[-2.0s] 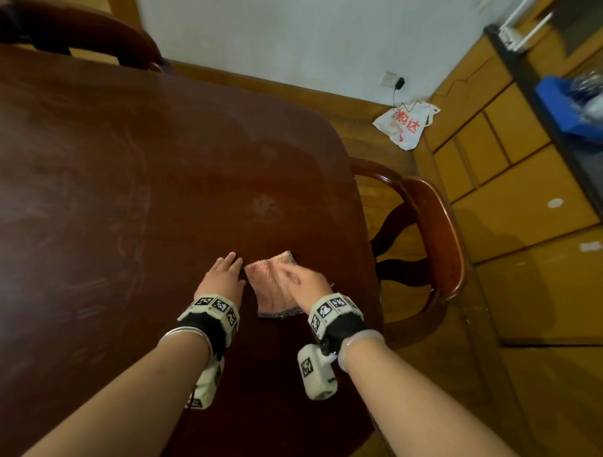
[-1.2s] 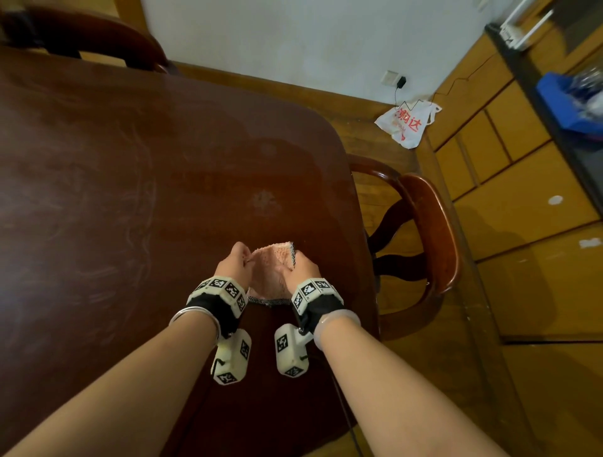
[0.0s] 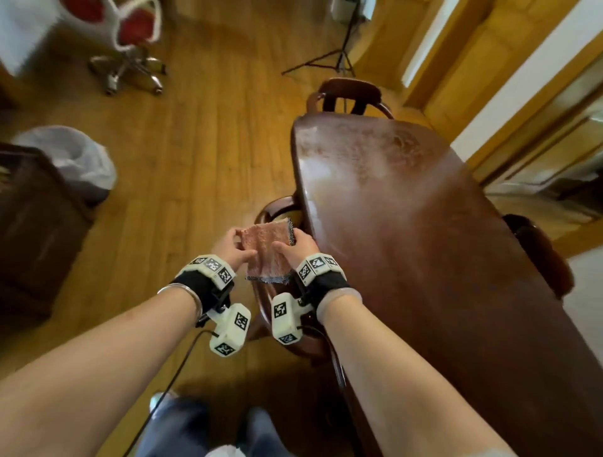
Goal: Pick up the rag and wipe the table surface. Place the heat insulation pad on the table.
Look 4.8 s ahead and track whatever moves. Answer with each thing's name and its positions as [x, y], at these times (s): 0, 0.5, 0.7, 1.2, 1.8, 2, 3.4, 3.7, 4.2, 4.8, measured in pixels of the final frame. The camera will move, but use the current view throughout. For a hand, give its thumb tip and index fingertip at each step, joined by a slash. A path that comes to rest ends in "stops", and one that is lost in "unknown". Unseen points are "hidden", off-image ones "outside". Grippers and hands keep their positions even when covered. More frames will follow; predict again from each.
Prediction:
pink rag: [268, 250] [10, 201] outside outside outside outside outside stops
left hand: [253, 253]/[243, 236] [2, 206]/outside outside outside outside outside outside outside outside outside
right hand: [267, 242]/[280, 234] [15, 187]/[34, 189] outside outside outside outside outside outside outside [4, 87]/[32, 99]

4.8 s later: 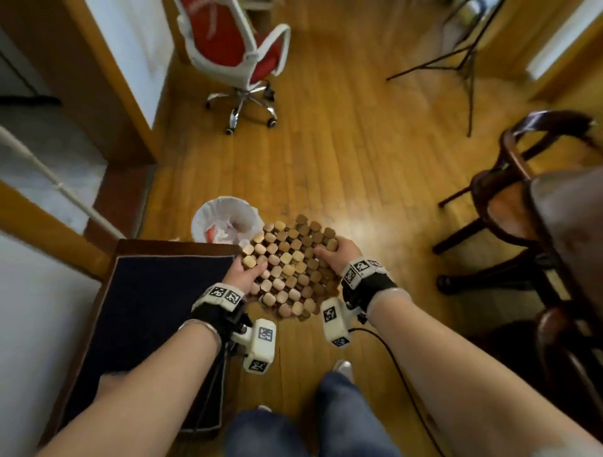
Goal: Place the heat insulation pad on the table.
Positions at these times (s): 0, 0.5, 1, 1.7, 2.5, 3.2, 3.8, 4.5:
round wooden heat insulation pad: [288, 267] [519, 279] outside outside outside outside stops
left hand: [270, 260]/[258, 251] [510, 260]/[485, 234] outside outside outside outside outside outside
right hand: [315, 248]/[328, 248] [568, 277]/[581, 279] outside outside outside outside outside outside

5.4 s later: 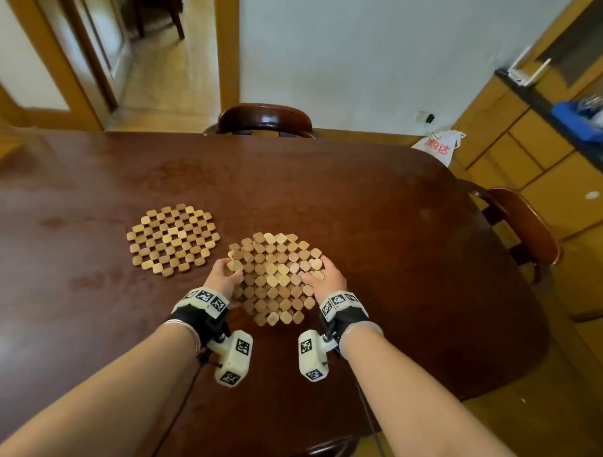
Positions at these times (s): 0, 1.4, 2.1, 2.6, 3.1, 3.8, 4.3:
round wooden heat insulation pad: [275, 277] [285, 230] [288, 230] [336, 241] [372, 232] [367, 221] [368, 220]
left hand: [242, 270]/[231, 261] [254, 232]/[249, 226] [260, 228]/[253, 219] [308, 234]/[305, 224] [349, 227]/[343, 217] [363, 229]/[351, 210] [360, 228]/[350, 210]
right hand: [307, 275]/[321, 257] [308, 231]/[319, 216] [315, 227]/[320, 215] [363, 236]/[367, 224] [393, 225]/[394, 215] [383, 222]/[384, 209] [382, 222]/[383, 210]

